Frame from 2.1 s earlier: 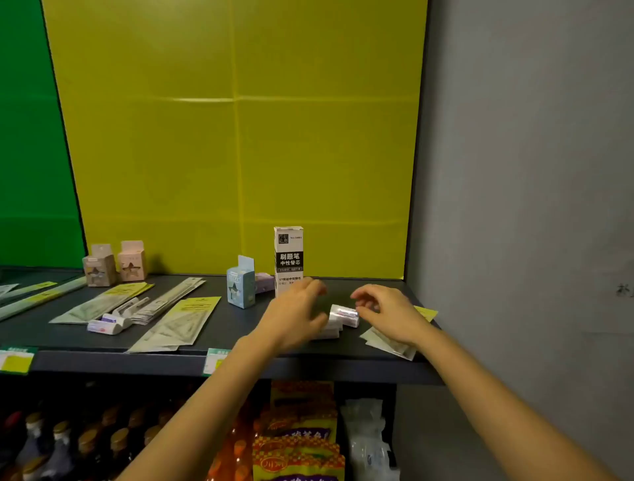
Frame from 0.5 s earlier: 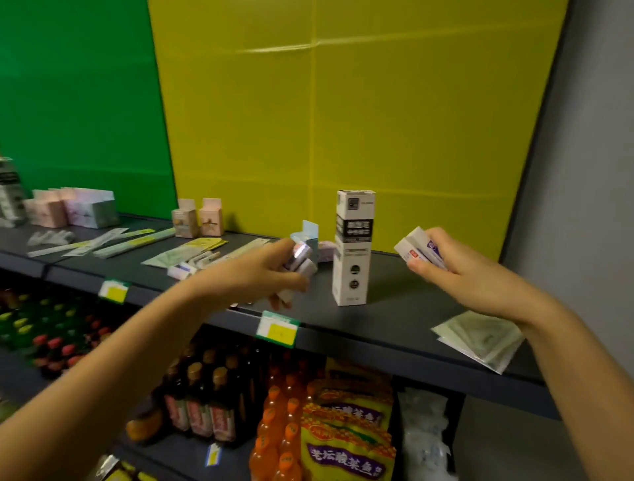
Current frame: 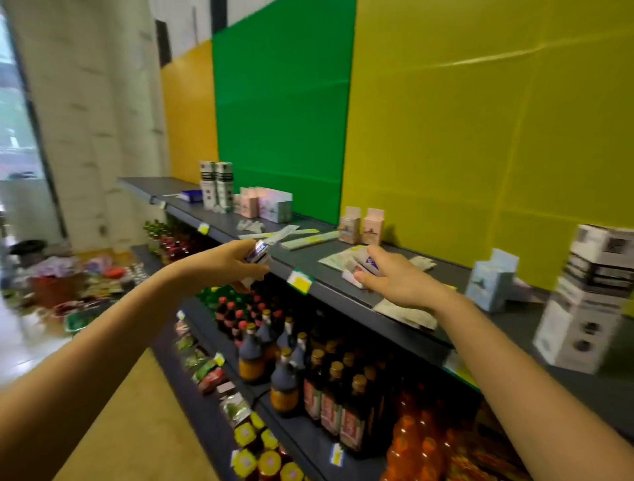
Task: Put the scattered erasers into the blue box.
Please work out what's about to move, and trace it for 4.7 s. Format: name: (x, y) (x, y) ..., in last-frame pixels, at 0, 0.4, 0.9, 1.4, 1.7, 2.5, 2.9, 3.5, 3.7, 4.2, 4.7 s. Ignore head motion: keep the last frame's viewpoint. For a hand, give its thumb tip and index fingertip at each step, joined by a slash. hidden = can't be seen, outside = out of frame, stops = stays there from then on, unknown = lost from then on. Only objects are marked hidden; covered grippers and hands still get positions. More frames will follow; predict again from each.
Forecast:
white and blue erasers: (258, 254) (142, 232) (125, 206) (140, 188) (147, 185) (186, 172) (204, 175) (212, 182) (213, 184) (215, 189) (208, 183)
white and blue erasers: (368, 262) (237, 240) (184, 210) (180, 190) (184, 189) (206, 175) (216, 185) stops
left hand: (269, 267)/(271, 265) (152, 243)/(146, 242) (132, 211)/(126, 213) (147, 192)/(138, 192) (152, 189)/(146, 190) (190, 176)/(188, 175) (207, 179)/(202, 178) (212, 188)/(210, 185) (212, 189)/(212, 186) (213, 192)/(217, 192) (209, 186)/(207, 186)
right hand: (351, 272)/(369, 272) (225, 243)/(237, 243) (176, 212)/(184, 210) (175, 193)/(182, 193) (176, 189)/(186, 188) (203, 175)/(208, 178) (212, 185)/(218, 187) (217, 191)/(221, 190) (216, 189)/(221, 188) stops

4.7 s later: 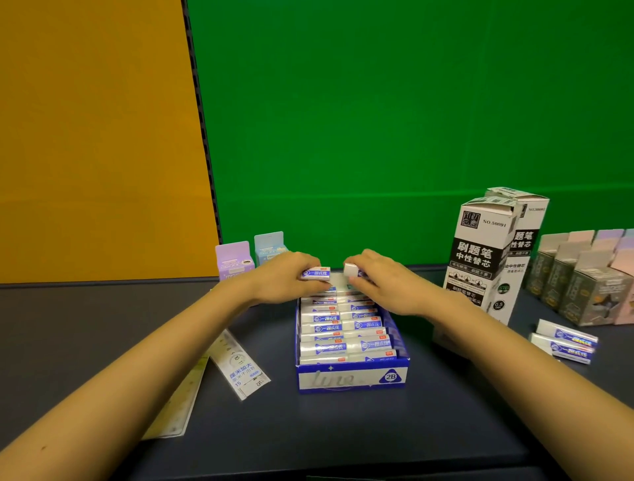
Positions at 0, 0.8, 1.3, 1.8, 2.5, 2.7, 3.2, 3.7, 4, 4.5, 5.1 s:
white and blue erasers: (317, 276) (318, 280) (326, 295) (326, 297) hidden hidden hidden hidden hidden hidden hidden
white and blue erasers: (353, 272) (350, 296) (352, 295) (350, 296) hidden hidden hidden hidden hidden hidden hidden
white and blue erasers: (542, 346) (542, 346) (542, 346) (542, 346) (542, 346) (542, 346) (541, 363) (553, 381) (516, 381) (286, 334) (284, 296)
white and blue erasers: (568, 340) (568, 340) (568, 340) (568, 340) (568, 340) (568, 340) (553, 341) (569, 349) (594, 360) (419, 335) (355, 299)
left hand: (331, 285)/(314, 286) (317, 281)/(315, 273) (329, 290)/(326, 278) (327, 295)/(323, 297) (509, 380)/(497, 350) (557, 397)/(553, 347) (552, 391)/(518, 352) (566, 409)/(539, 382) (542, 415)/(530, 403) (311, 320)/(302, 342) (299, 302)/(287, 312)
right hand: (348, 276)/(344, 271) (357, 295)/(347, 289) (362, 290)/(349, 288) (361, 292)/(349, 290) (551, 339)/(520, 330) (581, 332)/(562, 302) (550, 355)/(548, 343) (565, 362)/(560, 346) (579, 382)/(568, 359) (407, 330)/(397, 338) (348, 302)/(345, 292)

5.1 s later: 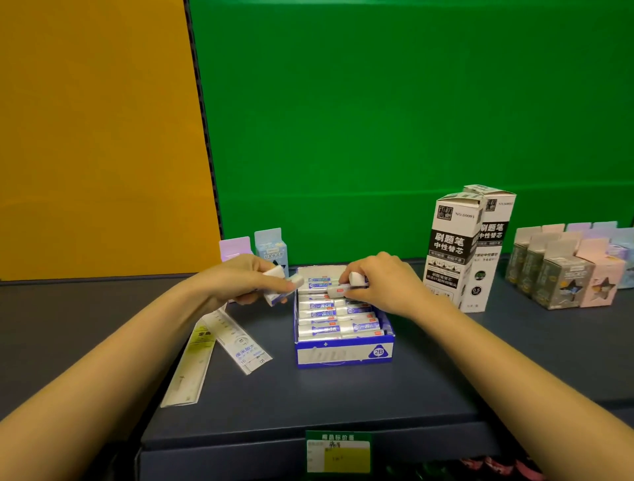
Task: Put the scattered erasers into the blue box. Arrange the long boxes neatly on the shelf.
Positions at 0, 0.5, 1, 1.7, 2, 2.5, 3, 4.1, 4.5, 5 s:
white and blue erasers: (283, 284) (302, 275) (317, 285) (305, 280) (295, 254) (294, 272) (317, 293) (329, 298) hidden hidden
long white and black box: (488, 249) (488, 249) (488, 249) (488, 249) (488, 249) (488, 249) (488, 249) (488, 249) (488, 249) (475, 250)
left hand: (296, 289)/(285, 298) (315, 289)/(299, 283) (325, 286)/(317, 282) (322, 291)/(302, 298) (301, 260)/(294, 271) (294, 278)/(300, 272) (318, 294)/(317, 282) (331, 298)/(327, 293) (425, 291)/(395, 235) (478, 298)/(445, 261)
right hand: (340, 290)/(338, 281) (353, 283)/(346, 285) (352, 290)/(346, 287) (342, 296)/(347, 283) (341, 282)/(336, 278) (348, 297)/(339, 288) (346, 295)/(340, 291) (358, 295)/(341, 289) (492, 278)/(475, 276) (462, 288)/(472, 244)

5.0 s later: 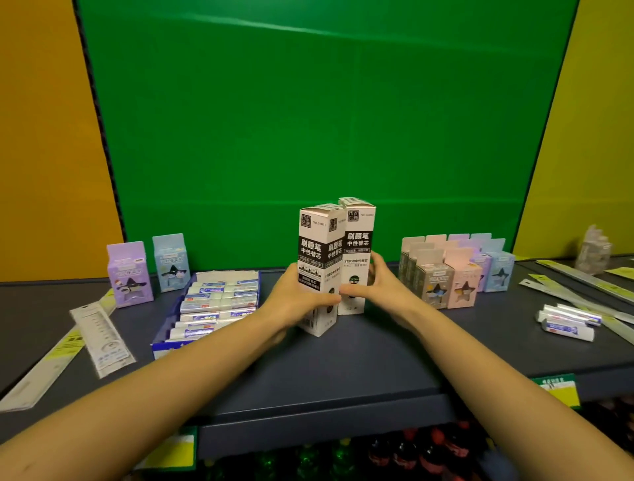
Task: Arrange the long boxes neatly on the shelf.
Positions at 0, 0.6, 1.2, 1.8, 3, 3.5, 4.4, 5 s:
long white and black box: (321, 270) (369, 269) outside outside outside outside outside outside
long white and black box: (357, 256) (446, 276) outside outside outside outside outside outside
left hand: (340, 299)/(322, 266) (386, 298)/(385, 274) outside outside outside outside outside outside
right hand: (338, 291)/(358, 251) (424, 296)/(430, 275) outside outside outside outside outside outside

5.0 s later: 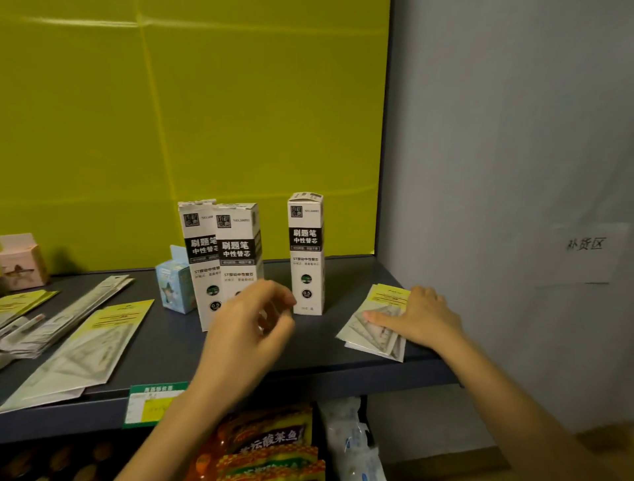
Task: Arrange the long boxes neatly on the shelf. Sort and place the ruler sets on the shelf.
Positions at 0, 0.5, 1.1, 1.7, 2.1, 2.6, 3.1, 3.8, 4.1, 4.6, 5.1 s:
yellow-topped ruler set packets: (378, 321) (365, 323) (365, 322) (391, 293) (369, 250) outside outside outside outside outside outside
yellow-topped ruler set packets: (84, 352) (84, 352) (97, 347) (104, 340) outside hidden hidden outside outside outside outside
left hand: (294, 310)/(299, 303) (243, 322)/(248, 317) (111, 347)/(51, 360) (118, 343)/(93, 328) outside unknown
right hand: (363, 310)/(407, 294) (333, 324)/(366, 293) (331, 329)/(354, 284) (370, 282)/(373, 278) (354, 243)/(339, 219) outside outside outside outside outside outside/(23, 284)

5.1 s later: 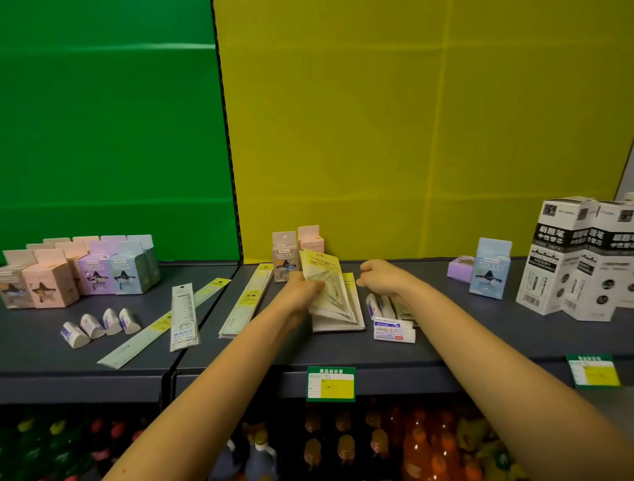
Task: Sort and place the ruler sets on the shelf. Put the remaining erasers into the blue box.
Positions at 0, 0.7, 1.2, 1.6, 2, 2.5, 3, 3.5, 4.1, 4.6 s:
yellow-topped ruler set packets: (328, 288) (342, 298) (341, 298) (341, 298) (341, 298) (341, 298) (341, 298) (341, 298) hidden hidden
white and blue erasers: (380, 306) (380, 306) (380, 306) (387, 308) (387, 314) (393, 317) (335, 248) outside outside outside
white and blue erasers: (394, 330) (394, 330) (392, 330) (406, 334) (423, 336) (431, 328) (400, 280) (194, 287) outside outside
left hand: (322, 285)/(319, 276) (334, 290)/(313, 282) (366, 298)/(378, 281) (375, 318)/(396, 298) (379, 322)/(394, 301) (390, 328)/(390, 310) (345, 262)/(343, 261) (2, 358)/outside outside outside
right hand: (361, 280)/(364, 266) (389, 275)/(375, 269) (390, 337)/(385, 312) (402, 343)/(400, 320) (418, 345)/(420, 324) (428, 334)/(428, 317) (381, 286)/(391, 281) (172, 298)/(196, 304) outside outside

